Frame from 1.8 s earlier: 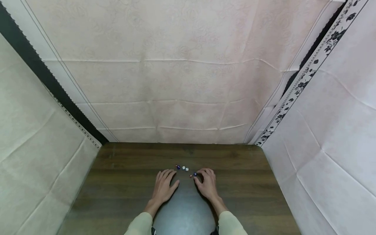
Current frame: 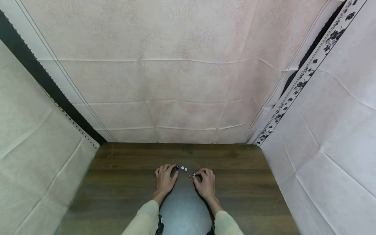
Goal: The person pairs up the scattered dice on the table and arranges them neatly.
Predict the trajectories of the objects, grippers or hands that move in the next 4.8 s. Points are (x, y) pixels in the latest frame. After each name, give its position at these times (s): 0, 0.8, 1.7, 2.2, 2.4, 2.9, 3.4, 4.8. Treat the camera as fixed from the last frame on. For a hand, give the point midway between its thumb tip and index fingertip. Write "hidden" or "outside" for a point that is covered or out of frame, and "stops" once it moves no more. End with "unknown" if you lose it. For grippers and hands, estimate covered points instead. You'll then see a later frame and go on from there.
blue die: (194, 174) (194, 175) (197, 179) (191, 187) (190, 190) (188, 192) stops
right hand: (193, 176) (193, 177) (195, 180) (189, 188) (188, 190) stops

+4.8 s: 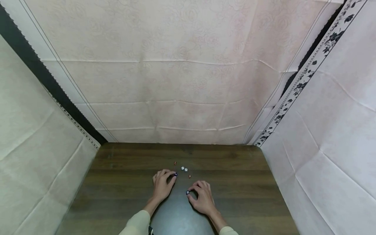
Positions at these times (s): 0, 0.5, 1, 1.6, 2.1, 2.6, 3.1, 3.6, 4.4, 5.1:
blue die: (176, 174) (177, 182) (180, 191) (183, 192) stops
left hand: (175, 175) (176, 183) (179, 191) (182, 193) stops
right hand: (187, 193) (186, 193) (186, 193) (186, 193) (186, 193) (186, 193) (187, 193) (190, 185) (189, 178) (189, 178)

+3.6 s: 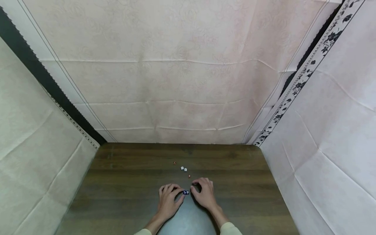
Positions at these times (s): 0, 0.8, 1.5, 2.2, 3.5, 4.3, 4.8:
small red die: (189, 176) (190, 177) (189, 176) (190, 176) (188, 185) stops
right hand: (190, 185) (188, 178) (188, 177) (188, 177) (186, 186) stops

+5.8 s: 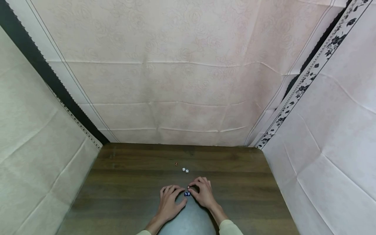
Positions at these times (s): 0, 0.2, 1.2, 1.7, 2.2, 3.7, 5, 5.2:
small red die: (176, 164) (176, 164) (176, 164) (176, 164) (177, 164) (176, 164) (182, 183) (184, 185)
left hand: (185, 195) (185, 194) (174, 170) (174, 166) (175, 164) (175, 165) (182, 184) (183, 187)

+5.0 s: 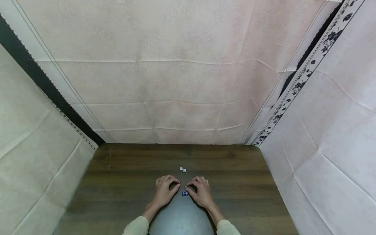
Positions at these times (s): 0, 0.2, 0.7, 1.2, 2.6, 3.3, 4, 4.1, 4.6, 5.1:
right hand: (184, 188) (185, 187) (185, 187) (185, 187) (189, 181) (186, 172) (183, 171) (183, 171) (184, 171) (187, 176)

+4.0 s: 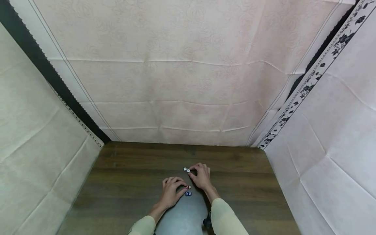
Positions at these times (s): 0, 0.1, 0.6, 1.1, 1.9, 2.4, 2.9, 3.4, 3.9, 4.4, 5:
white die: (189, 170) (189, 170) (189, 171) (192, 176) (190, 180) stops
left hand: (186, 188) (186, 188) (186, 188) (186, 188) (186, 188) (185, 188) (186, 188) (184, 188) (182, 182) (182, 172) (184, 169)
right hand: (187, 171) (187, 171) (188, 171) (191, 177) (188, 181) stops

